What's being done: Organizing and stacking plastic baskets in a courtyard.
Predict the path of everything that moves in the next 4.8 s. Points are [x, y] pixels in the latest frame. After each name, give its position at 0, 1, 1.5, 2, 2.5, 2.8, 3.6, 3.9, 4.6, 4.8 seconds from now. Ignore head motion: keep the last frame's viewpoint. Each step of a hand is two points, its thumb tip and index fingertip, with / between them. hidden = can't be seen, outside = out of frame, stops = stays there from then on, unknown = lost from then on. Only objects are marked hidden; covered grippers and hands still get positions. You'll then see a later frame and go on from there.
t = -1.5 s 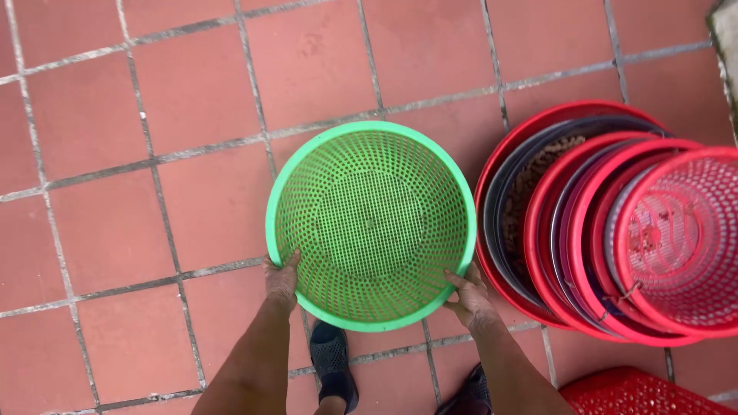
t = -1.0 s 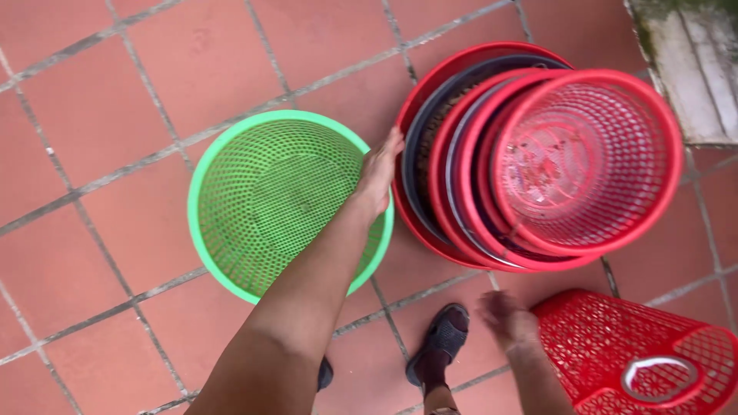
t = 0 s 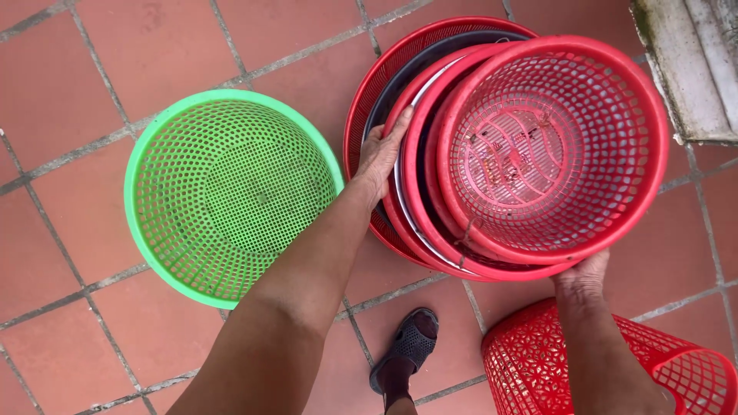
green plastic basket: [234, 198] [234, 198] [234, 198] [234, 198] [234, 198] [256, 195] [227, 254] [269, 246] [488, 152] [481, 150]
stack of small red baskets: [535, 156] [234, 209] [251, 210] [252, 212] [243, 210] [255, 206] [221, 270] [265, 267] [517, 149] [509, 145]
left hand: [408, 109]/[398, 123] [90, 222]/[148, 210] [134, 221]/[167, 216] [147, 219]/[154, 226] [124, 177]/[119, 182] [143, 148]/[158, 159] [108, 222]/[111, 241] [113, 180]/[123, 205] [402, 74]/[364, 87] [401, 83]/[355, 85]
right hand: [606, 215]/[578, 199] [367, 212]/[363, 206] [356, 212]/[362, 214] [351, 234]/[354, 236] [376, 210]/[381, 219] [368, 219]/[372, 231] [352, 269]/[355, 266] [435, 308]/[429, 293] [612, 204]/[601, 196] [593, 202]/[583, 193]

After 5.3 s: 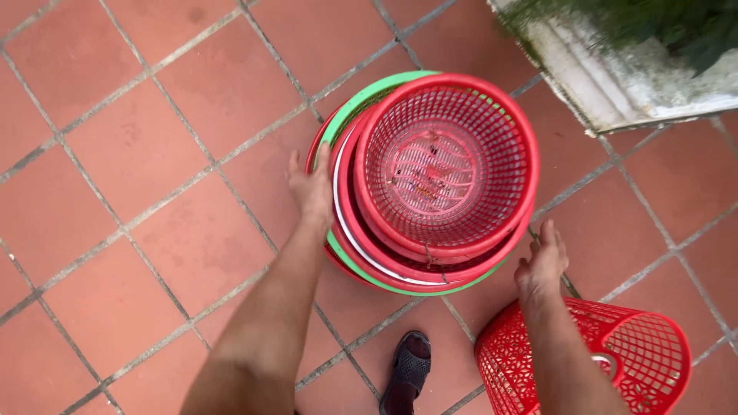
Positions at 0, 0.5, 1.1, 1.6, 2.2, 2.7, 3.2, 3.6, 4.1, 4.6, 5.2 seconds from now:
left hand: [335, 146]/[301, 152] [405, 166]/[449, 150] [719, 340]/outside outside unknown
right hand: [547, 218]/[548, 224] [658, 269]/[583, 222] outside unknown

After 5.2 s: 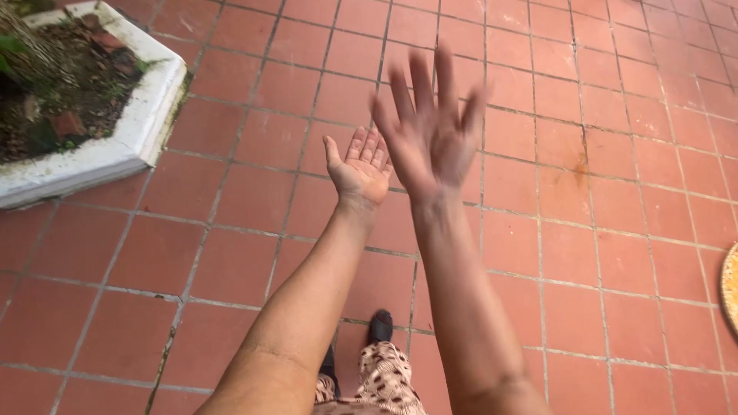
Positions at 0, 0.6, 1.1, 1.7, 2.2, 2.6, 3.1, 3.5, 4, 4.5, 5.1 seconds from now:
left hand: [324, 136]/[364, 126] [337, 109]/[372, 102] [345, 55]/[380, 38] outside outside outside outside outside outside outside outside
right hand: [495, 87]/[447, 60] outside [591, 61]/[541, 40] [550, 14]/[505, 1] outside outside outside outside outside outside outside

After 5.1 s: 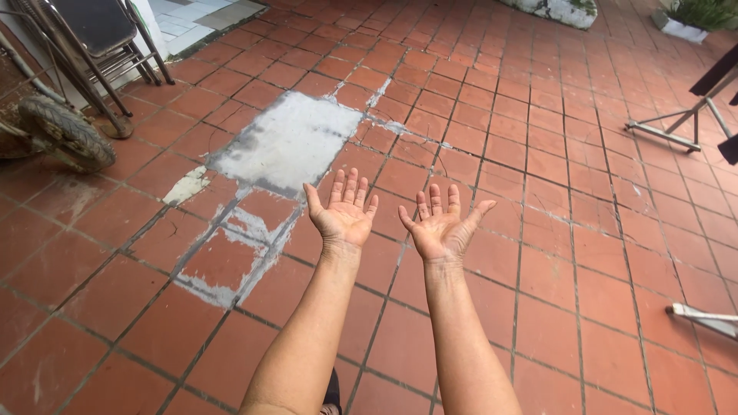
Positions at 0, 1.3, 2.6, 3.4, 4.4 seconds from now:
left hand: [306, 187]/[343, 172] [343, 59]/[362, 58] outside outside outside
right hand: [495, 205]/[453, 189] [461, 58]/[437, 67] outside outside outside

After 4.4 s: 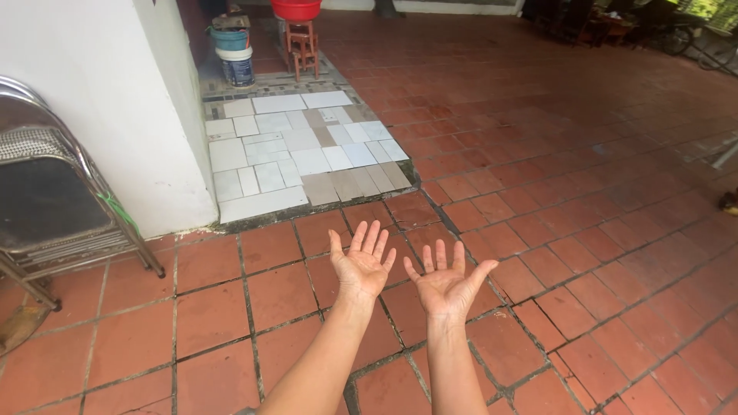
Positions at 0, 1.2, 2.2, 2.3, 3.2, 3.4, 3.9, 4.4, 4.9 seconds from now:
left hand: [329, 231]/[365, 221] [325, 123]/[347, 119] [325, 65]/[340, 65] [321, 60]/[335, 60] [314, 41]/[325, 45] [315, 39]/[327, 42] [297, 16]/[307, 17] [299, 11]/[310, 12] outside/[315, 0]
right hand: [497, 263]/[458, 244] [425, 119]/[404, 127] [401, 55]/[384, 66] [395, 49]/[379, 61] [374, 37]/[361, 50] [373, 31]/[360, 44] [353, 9]/[341, 17] [351, 5]/[340, 14] outside/[344, 5]

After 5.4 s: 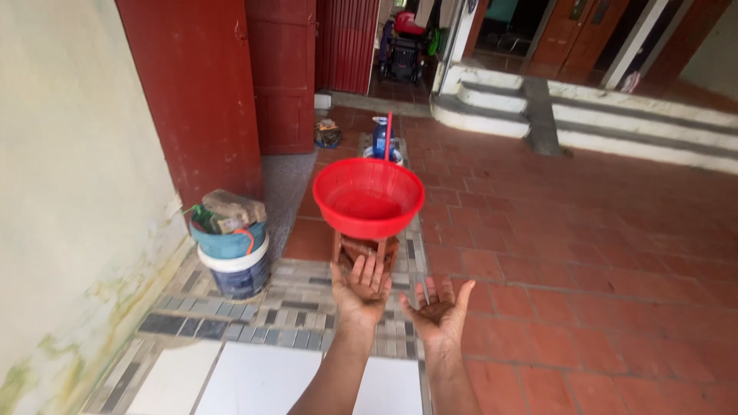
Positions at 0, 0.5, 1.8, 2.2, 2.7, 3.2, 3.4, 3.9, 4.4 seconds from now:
large red mesh colander: [369, 196] [369, 196] [370, 217] [370, 212] [322, 203] [219, 243] [182, 280] [76, 372] outside
left hand: [332, 266]/[365, 256] [325, 219]/[349, 222] [341, 252]/[334, 257] [341, 254]/[331, 254] [295, 259]/[286, 260] [201, 327]/[188, 330] [164, 376]/[145, 381] outside outside
right hand: [474, 278]/[444, 277] [435, 226]/[418, 234] [401, 240]/[407, 249] [396, 249]/[401, 250] [365, 242]/[374, 233] [300, 229]/[294, 230] [278, 267]/[270, 260] [197, 310]/[175, 306] [102, 414]/outside

